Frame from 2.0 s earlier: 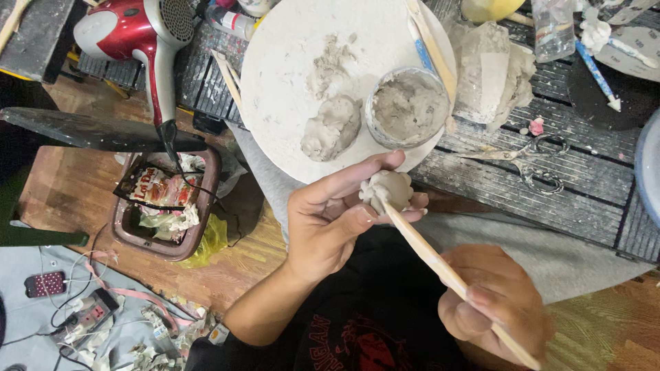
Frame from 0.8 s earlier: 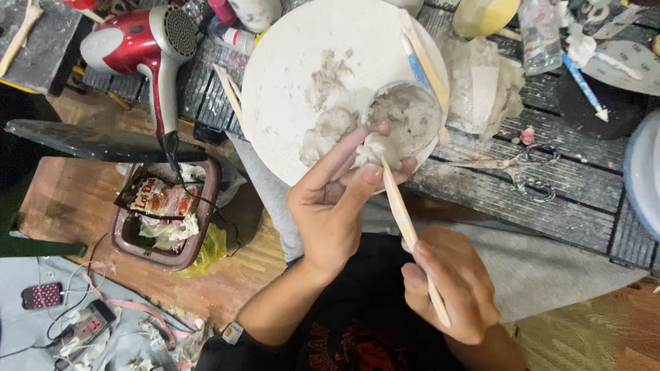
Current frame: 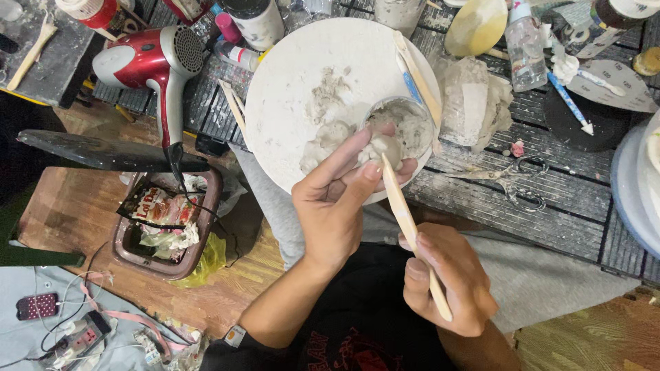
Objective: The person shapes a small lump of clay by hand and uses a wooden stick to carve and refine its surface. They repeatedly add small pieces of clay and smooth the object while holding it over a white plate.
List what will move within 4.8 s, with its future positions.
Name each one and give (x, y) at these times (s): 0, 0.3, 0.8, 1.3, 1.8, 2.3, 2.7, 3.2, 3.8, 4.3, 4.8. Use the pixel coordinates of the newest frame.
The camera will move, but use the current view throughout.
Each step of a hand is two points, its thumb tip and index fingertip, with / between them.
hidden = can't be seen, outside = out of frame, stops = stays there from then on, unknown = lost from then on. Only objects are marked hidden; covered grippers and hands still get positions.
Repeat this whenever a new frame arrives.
small gray clay figure: (381, 153) (382, 155) (383, 172) (395, 208) (394, 223) (393, 226) (395, 223) (396, 224) (395, 222) (394, 231) (393, 243)
wooden sculpting knife: (416, 239) (413, 240) (502, 231) (498, 210) (526, 230) (520, 243) (497, 236) (497, 229) (524, 229) (513, 295) (525, 315)
left hand: (373, 171)/(369, 131) (375, 172)/(372, 133) (371, 184)/(366, 126) (391, 239)/(388, 197) (392, 249)/(398, 207) (391, 255)/(399, 215) (382, 236)/(400, 216) (370, 220)/(401, 213) (373, 224)/(397, 201) (396, 260)/(406, 212) (390, 273)/(406, 220)
right hand: (417, 259)/(432, 238) (414, 263)/(430, 241) (527, 242)/(514, 232) (530, 204)/(505, 211) (557, 235)/(536, 223) (553, 250)/(530, 234) (526, 237)/(508, 231) (525, 225)/(507, 230) (552, 233)/(531, 223) (513, 310)/(505, 288) (516, 327)/(522, 312)

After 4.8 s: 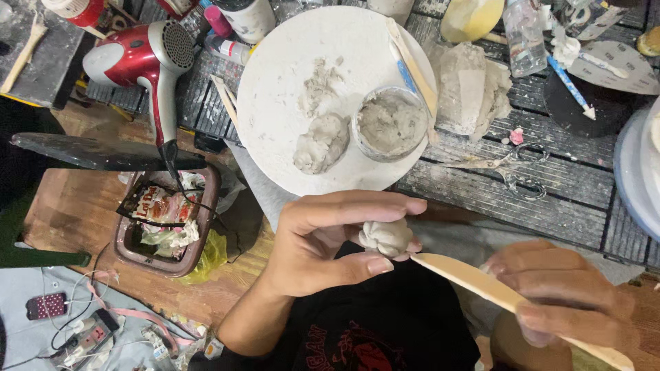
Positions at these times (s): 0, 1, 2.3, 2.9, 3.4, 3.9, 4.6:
small gray clay figure: (386, 236) (384, 204) (388, 213) (388, 217) (390, 220) (389, 225) (387, 224)
wooden sculpting knife: (522, 306) (510, 241) (511, 280) (513, 296) (527, 287) (521, 288) (533, 285)
left hand: (383, 266)/(398, 212) (392, 232)/(391, 181) (395, 241)/(396, 194) (394, 247)/(395, 200) (402, 249)/(400, 198) (402, 251)/(402, 204) (396, 244)/(402, 208)
right hand: (512, 319)/(519, 303) (527, 244)/(518, 233) (505, 295)/(507, 270) (495, 305)/(500, 287) (519, 309)/(520, 277) (503, 304)/(503, 271) (518, 310)/(517, 284)

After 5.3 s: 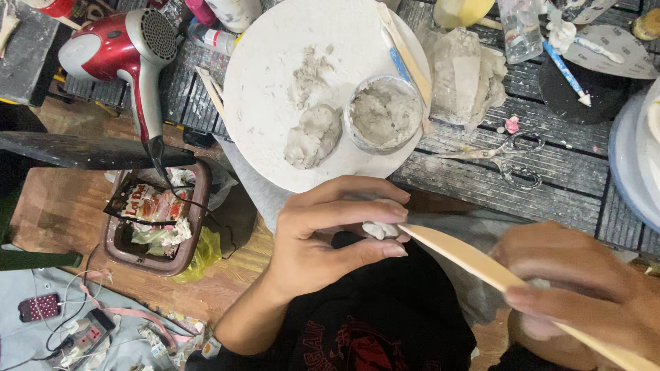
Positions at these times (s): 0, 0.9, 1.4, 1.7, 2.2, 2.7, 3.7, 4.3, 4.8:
small gray clay figure: (382, 229) (382, 218) (383, 232) (382, 230) (380, 229) (380, 228) (380, 223) (379, 222) (379, 214)
wooden sculpting knife: (526, 295) (529, 230) (512, 213) (507, 207) (507, 210) (504, 208) (525, 218) (526, 257) (522, 230)
left hand: (395, 246)/(399, 213) (393, 246)/(392, 204) (401, 251)/(401, 224) (398, 249)/(397, 216) (401, 245)/(394, 219) (400, 241)/(396, 215) (401, 240)/(395, 209) (399, 241)/(403, 208) (396, 234)/(401, 198)
right hand: (510, 313)/(504, 288) (548, 228)/(532, 226) (531, 201)/(506, 205) (532, 190)/(507, 198) (532, 193)/(506, 205) (527, 194)/(503, 205) (542, 215)/(522, 207) (494, 249)/(511, 231) (513, 229)/(513, 212)

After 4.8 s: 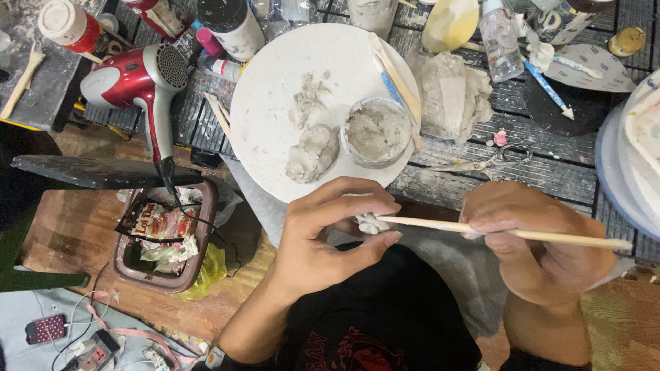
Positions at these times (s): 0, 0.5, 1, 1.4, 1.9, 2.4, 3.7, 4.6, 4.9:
small gray clay figure: (373, 222) (376, 219) (378, 215) (377, 217) (381, 221) (378, 224) (374, 241) (374, 232) (373, 234)
wooden sculpting knife: (503, 232) (495, 215) (488, 218) (498, 224) (492, 227) (506, 224) (514, 249) (511, 269) (501, 283)
left hand: (389, 240)/(393, 205) (390, 234)/(394, 202) (392, 235)/(390, 194) (394, 229)/(390, 197) (385, 229)/(390, 203) (395, 253)/(387, 219) (389, 262)/(390, 225) stops
right hand: (494, 231)/(494, 216) (499, 215)/(488, 206) (503, 220)/(488, 210) (516, 231)/(499, 215) (515, 230)/(497, 221) (534, 221)/(510, 220) (513, 249)/(502, 235) (514, 282)/(496, 257) (513, 294)/(495, 267)

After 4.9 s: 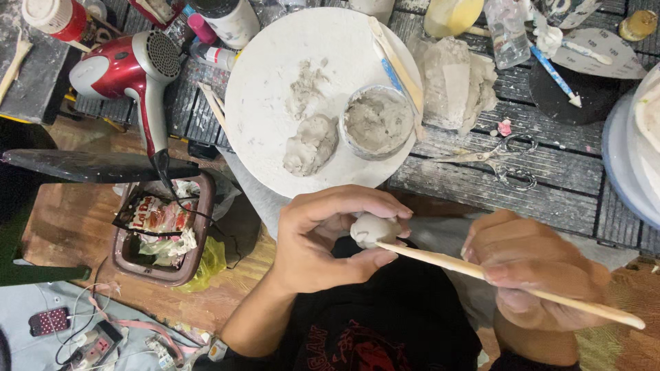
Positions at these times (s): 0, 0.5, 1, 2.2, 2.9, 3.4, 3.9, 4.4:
small gray clay figure: (374, 230) (386, 232) (384, 235) (387, 239) (372, 205) (374, 208) (374, 212) (376, 218)
wooden sculpting knife: (507, 280) (526, 236) (521, 226) (520, 221) (480, 202) (483, 197) (484, 206) (491, 213)
left hand: (386, 257)/(389, 216) (384, 260)/(395, 229) (386, 268)/(394, 236) (386, 276)/(391, 225) (389, 242)/(377, 184) (388, 246)/(377, 189) (387, 250)/(380, 190) (388, 256)/(381, 193)
right hand: (520, 292)/(501, 264) (549, 241)/(522, 223) (528, 216)/(510, 211) (547, 213)/(517, 212) (508, 197)/(485, 196) (511, 191)/(484, 198) (516, 203)/(490, 199) (523, 212)/(496, 199)

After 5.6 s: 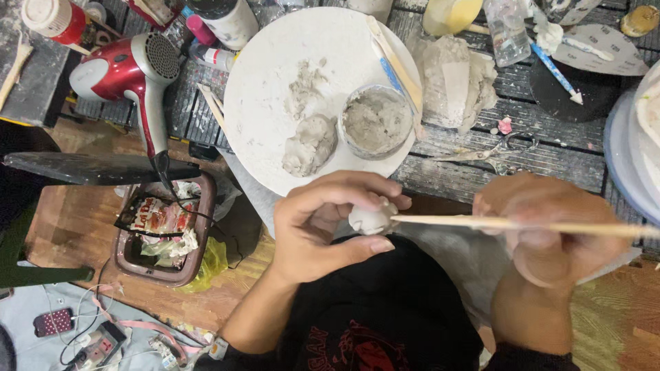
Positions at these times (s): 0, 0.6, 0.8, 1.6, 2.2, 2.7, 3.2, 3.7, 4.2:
small gray clay figure: (373, 216) (376, 222) (375, 221) (382, 225) (382, 224) (382, 227) (382, 223) (384, 228) (387, 231)
wooden sculpting knife: (524, 225) (506, 258) (516, 259) (515, 227) (532, 219) (528, 239) (516, 270) (527, 237) (507, 217)
left hand: (384, 249)/(378, 211) (379, 252)/(390, 205) (378, 251)/(388, 203) (385, 261)/(396, 206) (387, 256)/(397, 204) (385, 261)/(390, 218) (388, 254)/(395, 208) (391, 258)/(400, 216) (391, 262)/(403, 215)
right hand: (527, 239)/(516, 217) (501, 280)/(499, 247) (520, 276)/(522, 250) (521, 220)/(508, 209) (538, 211)/(524, 200) (530, 238)/(527, 221) (498, 285)/(503, 255) (538, 235)/(529, 216) (517, 212)/(500, 203)

